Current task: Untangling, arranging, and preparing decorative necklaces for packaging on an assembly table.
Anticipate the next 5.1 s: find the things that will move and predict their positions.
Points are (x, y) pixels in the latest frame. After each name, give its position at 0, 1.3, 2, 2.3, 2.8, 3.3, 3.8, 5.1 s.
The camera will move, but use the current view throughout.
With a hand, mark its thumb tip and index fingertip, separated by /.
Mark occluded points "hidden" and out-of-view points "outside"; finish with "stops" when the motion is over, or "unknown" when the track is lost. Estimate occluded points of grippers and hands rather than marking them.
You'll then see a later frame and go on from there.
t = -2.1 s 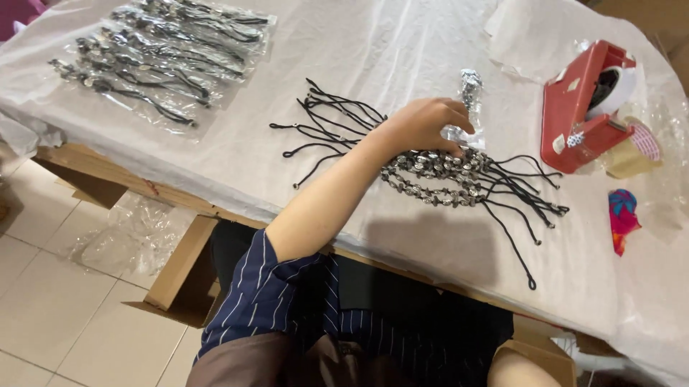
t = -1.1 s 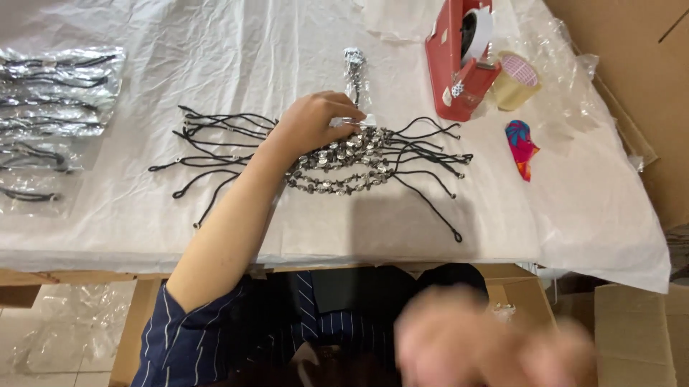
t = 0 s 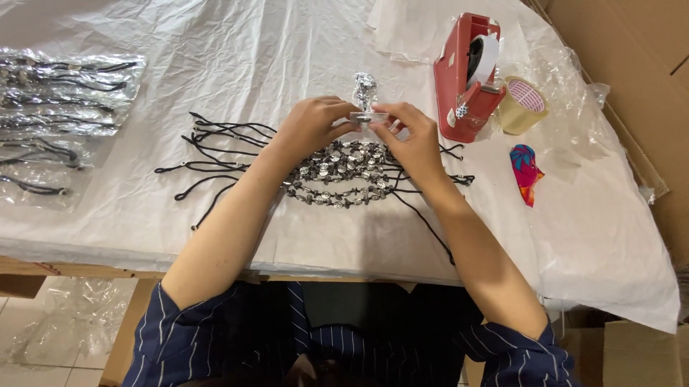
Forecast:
beaded necklace in clear plastic bag: (366, 105) (365, 113) (368, 116) stops
left hand: (360, 129)/(357, 117) (361, 121)/(355, 99) (362, 127)/(361, 124) (363, 126)/(361, 124) stops
right hand: (368, 124)/(371, 113) (373, 126)/(386, 114) (505, 75)/(504, 98) (486, 75)/(484, 81) (493, 76)/(493, 82) (493, 84)/(489, 90) (502, 82)/(497, 90) (498, 89)/(474, 108)

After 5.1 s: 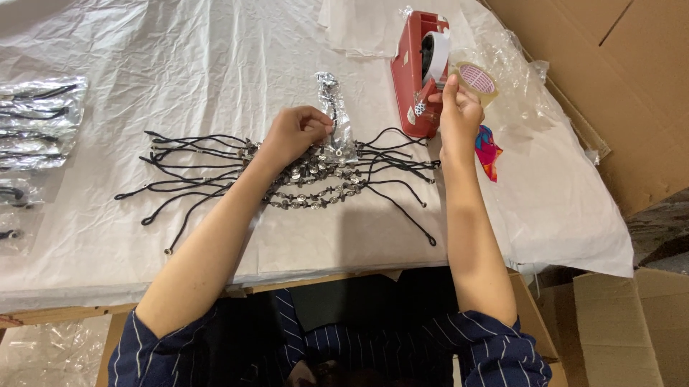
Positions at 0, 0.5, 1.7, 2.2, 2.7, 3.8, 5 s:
strip of white tape: (436, 75) (440, 78) (441, 88) (439, 89) (409, 96) (334, 113) (336, 125)
left hand: (329, 134)/(331, 124) (329, 134)/(331, 126) (328, 133)/(331, 123) (328, 132)/(331, 123) (332, 133)/(336, 124) (332, 119)/(331, 109) (329, 131)/(320, 105)
right hand: (451, 75)/(432, 96) (447, 88)/(432, 103) (447, 86)/(433, 101) (444, 86)/(431, 98) (419, 91)/(394, 107) (365, 104)/(332, 113) (343, 122)/(370, 87)

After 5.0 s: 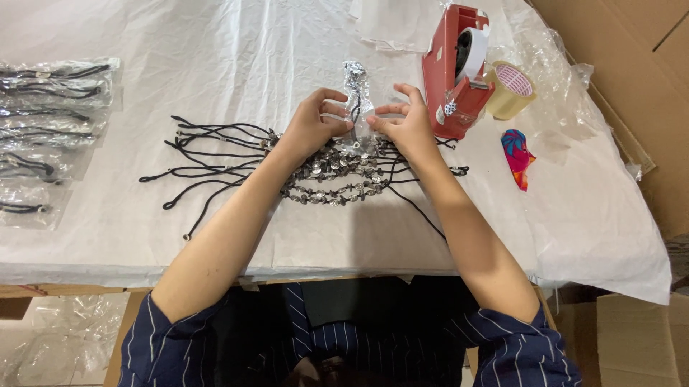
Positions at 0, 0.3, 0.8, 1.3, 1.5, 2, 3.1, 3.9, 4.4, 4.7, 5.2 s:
strip of white tape: (360, 121) (357, 119) (357, 118) (358, 120) hidden hidden (376, 118) hidden hidden hidden hidden
left hand: (352, 126)/(345, 99) (351, 118)/(343, 101) (343, 111)/(341, 102) (349, 115)/(344, 104) (351, 117)/(346, 107) (353, 123)/(351, 111) (353, 125)/(351, 114) (347, 115)/(348, 108) stops
right hand: (367, 118)/(397, 84) (365, 117)/(392, 89) (365, 116)/(389, 91) (367, 119)/(389, 93) (371, 113)/(390, 90) (367, 109)/(370, 117) (359, 126)/(368, 112) (382, 124)/(359, 118) (381, 123)/(353, 102) (367, 113)/(358, 113) (374, 103)/(365, 108)

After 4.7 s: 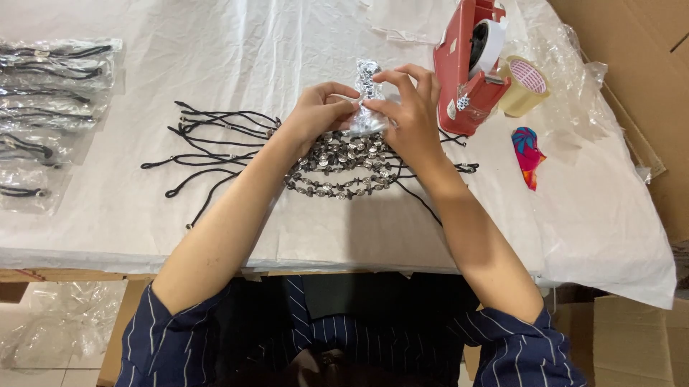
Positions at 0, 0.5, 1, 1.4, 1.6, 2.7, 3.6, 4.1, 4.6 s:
beaded necklace in clear plastic bag: (367, 97) (369, 97) (374, 110) (319, 70) (307, 55) (189, 57) outside outside outside
left hand: (357, 105)/(358, 97) (357, 104)/(359, 96) (345, 74)/(341, 84) (307, 52)/(251, 22) (289, 36)/(250, 14) (184, 30)/outside outside outside (14, 132)/outside
right hand: (374, 104)/(365, 104) (382, 93)/(373, 98) (373, 106)/(370, 105) (380, 113)/(356, 80) (382, 96)/(378, 65) (366, 100)/(366, 87) (364, 100)/(363, 97) (362, 100)/(356, 100) (352, 123)/(351, 116)

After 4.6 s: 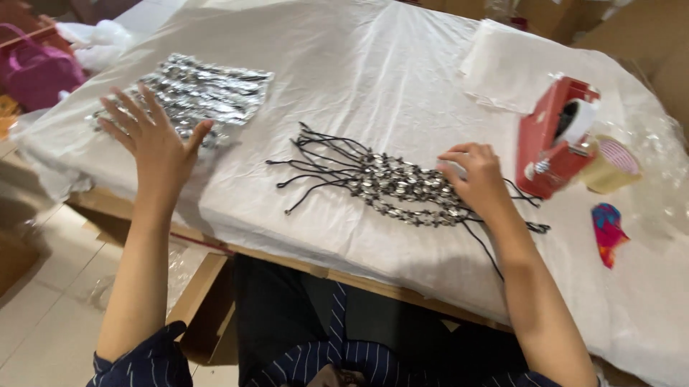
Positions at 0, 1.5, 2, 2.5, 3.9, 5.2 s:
silver beaded necklace with black cord: hidden (444, 161) (476, 131) (468, 145) (382, 139) (429, 180)
left hand: (216, 123)/(147, 89) (427, 165)/(427, 145) (427, 137)/(435, 122) (396, 129)/(400, 127) (305, 50)/(298, 40) (456, 151)/(457, 140)
right hand: (440, 167)/(440, 161) (474, 144)/(475, 134) (532, 127)/(536, 116) (560, 127)/(569, 122) (511, 137)/(506, 136) (464, 152)/(471, 142)

